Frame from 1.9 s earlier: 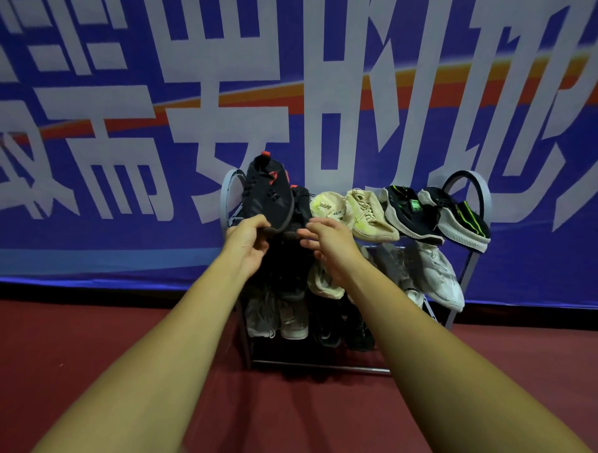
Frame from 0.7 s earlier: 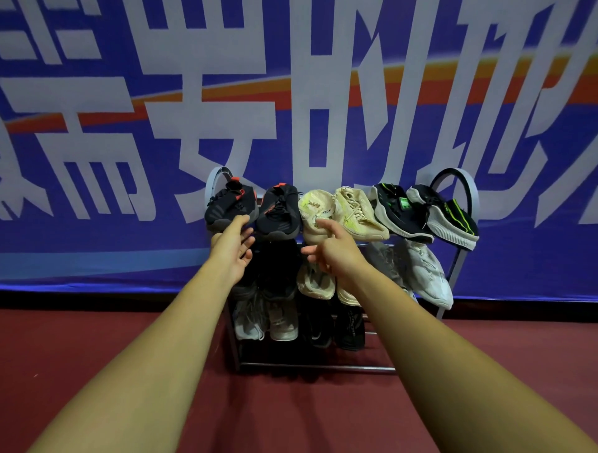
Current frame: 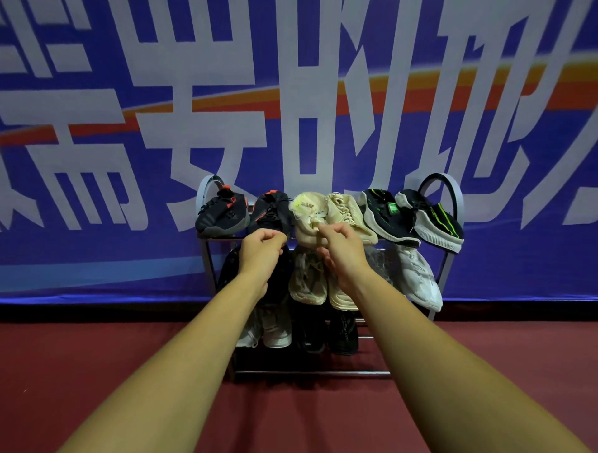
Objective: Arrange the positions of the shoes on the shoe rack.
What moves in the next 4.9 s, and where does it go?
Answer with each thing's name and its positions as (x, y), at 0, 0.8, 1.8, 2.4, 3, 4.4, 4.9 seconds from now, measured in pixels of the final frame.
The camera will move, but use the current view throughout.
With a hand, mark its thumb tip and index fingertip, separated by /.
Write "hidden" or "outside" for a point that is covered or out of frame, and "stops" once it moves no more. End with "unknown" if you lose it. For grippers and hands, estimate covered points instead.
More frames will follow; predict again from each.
cream sneaker with lime stripe: (309, 217) (286, 203) (322, 212) (311, 203) (314, 219) stops
left hand: (281, 236)/(285, 238) (301, 216)/(298, 220) (268, 219)/(281, 223) (304, 233)/(306, 229) (288, 227)/(301, 246) (269, 230)/(262, 233) (313, 238)/(311, 247)
right hand: (320, 227)/(325, 234) (326, 220)/(314, 230) (334, 214)/(333, 222) (312, 227)/(312, 221) (316, 239)/(320, 231) (309, 240)/(310, 245) (330, 242)/(326, 250)

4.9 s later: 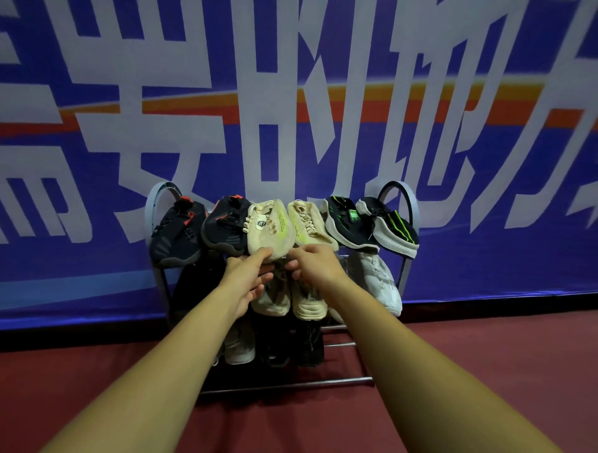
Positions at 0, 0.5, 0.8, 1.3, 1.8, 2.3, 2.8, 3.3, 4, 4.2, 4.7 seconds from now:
black and green sneaker with white sole: (389, 227) (389, 227) (389, 227) (390, 225) (365, 206) (311, 220) (306, 219) (351, 221) (382, 218) (393, 222) (388, 221)
left hand: (273, 247)/(272, 256) (278, 249)/(271, 256) (306, 260)/(305, 265) (307, 263)/(308, 267) (326, 250)/(328, 254) (273, 207)/(292, 226) (285, 241)/(290, 239) (331, 237)/(333, 242) (403, 231)/(384, 237) (394, 230)/(380, 227) (389, 237)/(377, 232)
right hand: (290, 251)/(287, 259) (368, 255)/(359, 257) (393, 236)/(385, 256) (393, 233)/(391, 248) (384, 226)/(380, 239) (382, 221)/(370, 237) (366, 213)/(357, 228) (369, 223)/(371, 232) (403, 237)/(402, 239) (402, 237)/(402, 243) (406, 240)/(400, 237)

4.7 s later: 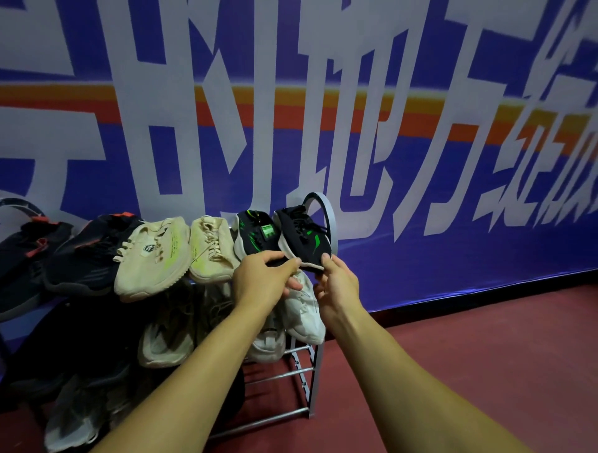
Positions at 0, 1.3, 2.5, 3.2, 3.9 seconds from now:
black sneaker with orange marks: (45, 350) (45, 350) (45, 350) (37, 338) (33, 343)
left hand: (300, 257)/(288, 252) (267, 271)/(260, 250) (66, 387)/(75, 362) (34, 394)/(52, 343) (12, 369)/(18, 367)
right hand: (321, 259)/(316, 255) (310, 252)/(322, 264) (106, 353)/(126, 353) (90, 381)/(105, 351) (111, 383)/(124, 376)

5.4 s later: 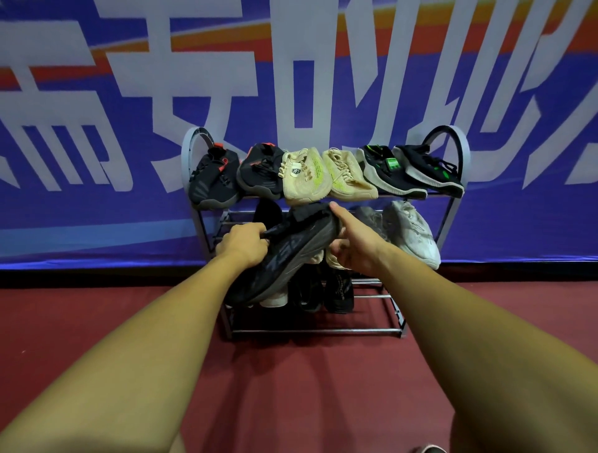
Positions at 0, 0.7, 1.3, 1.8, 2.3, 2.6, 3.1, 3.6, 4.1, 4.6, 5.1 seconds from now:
black sneaker with orange marks: (283, 254) (279, 252) (265, 236) (230, 233) (227, 233) (227, 232) (228, 237) stops
beige chunky sneaker: (338, 233) (338, 233) (338, 233) (338, 233) (338, 233) (338, 233) (338, 233) (338, 233) (340, 231) (337, 246) (322, 240)
left hand: (265, 238)/(266, 238) (272, 232)/(268, 234) (244, 262)/(247, 258) (215, 248)/(217, 246) (220, 253)/(215, 244) (227, 261)/(228, 256) (254, 257)/(258, 251) (297, 255)/(299, 264) (295, 255)/(300, 264) (305, 250)/(319, 218) (307, 247)/(317, 216)
right hand: (326, 206)/(325, 231) (298, 263)/(297, 261) (282, 227)/(285, 228) (249, 255)/(253, 242) (232, 257)/(238, 250) (240, 264)/(245, 252) (295, 254)/(291, 257) (342, 265)/(343, 249) (342, 234)/(345, 238) (349, 257)/(351, 258) (357, 259)/(364, 251)

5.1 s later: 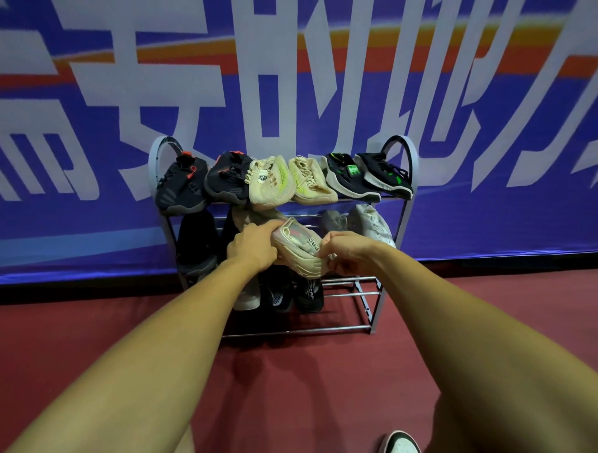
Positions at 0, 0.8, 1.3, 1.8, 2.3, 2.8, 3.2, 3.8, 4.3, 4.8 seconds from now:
beige chunky sneaker: (285, 241) (309, 245) (308, 260) (317, 263) (308, 260) (303, 252) (306, 240) (303, 226) (306, 224) (312, 220)
left hand: (273, 248)/(282, 219) (308, 252)/(294, 246) (288, 265)/(281, 266) (313, 254)/(301, 267) (302, 261)/(282, 261) (298, 252)/(283, 260) (308, 248)/(291, 256) (300, 244)/(287, 243) (324, 262)/(307, 244) (316, 258)/(300, 241)
right hand: (319, 258)/(324, 250) (310, 228)/(311, 236) (320, 227)/(324, 241) (320, 215)/(324, 240) (321, 234)/(324, 244) (316, 274)/(323, 281) (327, 262)/(328, 268) (324, 243)/(328, 240) (325, 247)/(328, 247) (323, 246)/(326, 252)

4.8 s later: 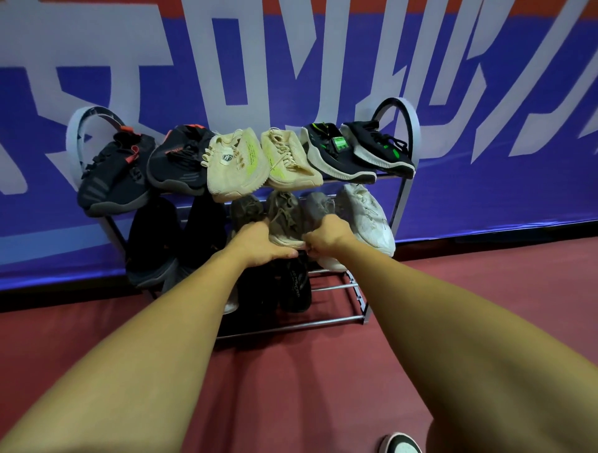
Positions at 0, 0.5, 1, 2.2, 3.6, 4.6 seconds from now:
white sneaker: (319, 209) (319, 209) (327, 228) (287, 244) (296, 264) (329, 216)
left hand: (299, 254)/(280, 234) (297, 268)/(282, 240) (295, 261)/(299, 247) (267, 251)/(281, 214) (282, 251)/(264, 257) (332, 231)/(315, 228)
right hand: (307, 238)/(312, 245) (322, 250)/(327, 256) (329, 256)/(334, 239) (333, 282)/(333, 254) (329, 223)/(334, 222) (354, 243)/(348, 235)

